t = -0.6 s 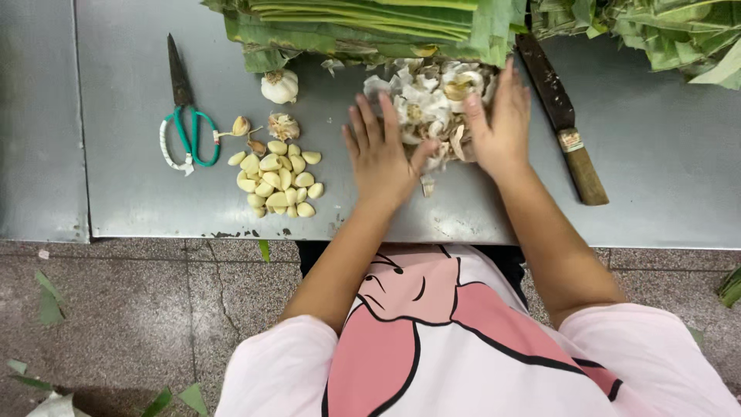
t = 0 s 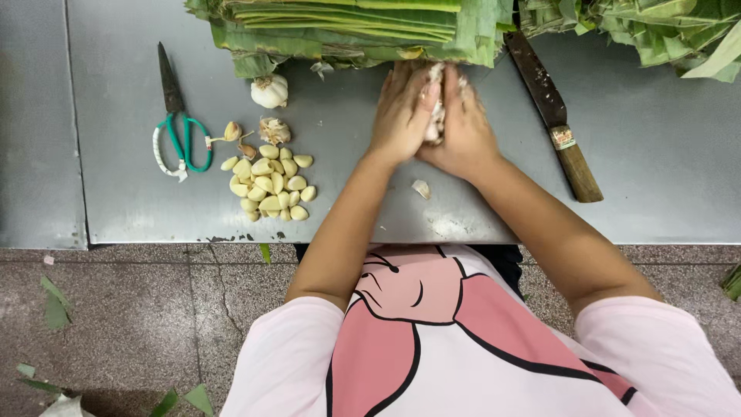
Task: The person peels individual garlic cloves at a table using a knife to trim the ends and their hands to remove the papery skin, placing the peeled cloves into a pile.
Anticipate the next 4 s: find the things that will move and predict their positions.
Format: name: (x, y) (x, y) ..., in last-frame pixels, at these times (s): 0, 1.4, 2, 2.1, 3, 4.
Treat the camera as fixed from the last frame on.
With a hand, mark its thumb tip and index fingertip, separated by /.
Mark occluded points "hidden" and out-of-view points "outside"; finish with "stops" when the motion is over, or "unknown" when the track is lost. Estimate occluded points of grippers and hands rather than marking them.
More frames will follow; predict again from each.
pile of papery garlic skins: (435, 107) (387, 127) (314, 102) (311, 106) (319, 178) (387, 145)
left hand: (431, 91)/(430, 67) (367, 93)/(378, 102) (310, 85)/(319, 80) (305, 95)/(310, 85) (308, 161)/(322, 169) (368, 115)/(384, 116)
right hand: (411, 150)/(447, 68) (431, 121)/(435, 86) (370, 128)/(423, 64) (363, 130)/(386, 75) (353, 148)/(349, 140) (399, 116)/(403, 128)

